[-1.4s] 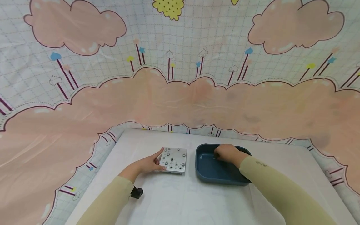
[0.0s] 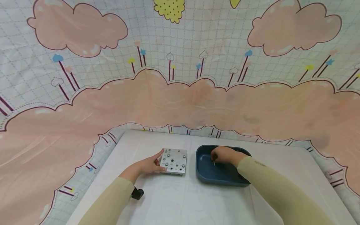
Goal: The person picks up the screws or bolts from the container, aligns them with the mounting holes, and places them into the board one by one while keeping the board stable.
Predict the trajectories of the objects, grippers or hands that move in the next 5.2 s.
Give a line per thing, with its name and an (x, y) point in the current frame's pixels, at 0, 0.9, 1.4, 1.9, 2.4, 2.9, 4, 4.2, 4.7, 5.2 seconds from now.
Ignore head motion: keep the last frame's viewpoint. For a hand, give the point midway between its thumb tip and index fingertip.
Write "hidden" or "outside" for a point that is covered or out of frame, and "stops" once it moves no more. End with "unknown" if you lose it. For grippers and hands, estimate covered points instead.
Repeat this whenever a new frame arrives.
small silver screw: (214, 163) hidden hidden (208, 157) (205, 152) (195, 154) (176, 164) stops
right hand: (210, 161) (207, 162) (206, 162) (204, 158) (201, 153) (191, 153) (172, 164) stops

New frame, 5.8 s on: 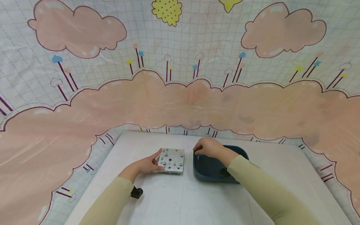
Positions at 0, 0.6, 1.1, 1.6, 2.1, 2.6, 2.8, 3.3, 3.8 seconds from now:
right hand: (190, 153) (213, 152) (217, 157) unknown

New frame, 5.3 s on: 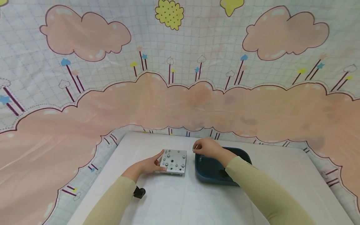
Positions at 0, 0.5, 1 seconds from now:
small silver screw: (194, 151) (176, 156) (171, 160)
right hand: (189, 152) (172, 156) (167, 159)

